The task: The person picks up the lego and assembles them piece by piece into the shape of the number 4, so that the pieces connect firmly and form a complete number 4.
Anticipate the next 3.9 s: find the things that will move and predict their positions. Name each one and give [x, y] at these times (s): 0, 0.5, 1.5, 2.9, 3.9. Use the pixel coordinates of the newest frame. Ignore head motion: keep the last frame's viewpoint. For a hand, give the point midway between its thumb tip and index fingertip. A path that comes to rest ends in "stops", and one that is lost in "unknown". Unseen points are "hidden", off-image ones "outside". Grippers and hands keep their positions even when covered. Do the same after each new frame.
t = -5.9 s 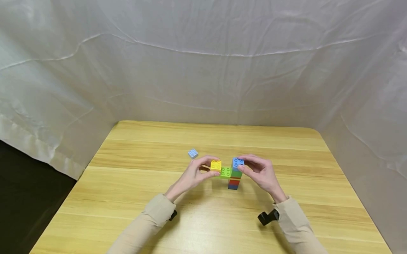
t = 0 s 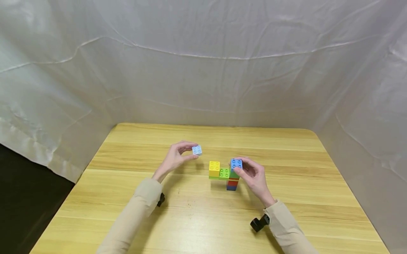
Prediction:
pale blue square lego brick: hidden [202, 152] [214, 162] stops

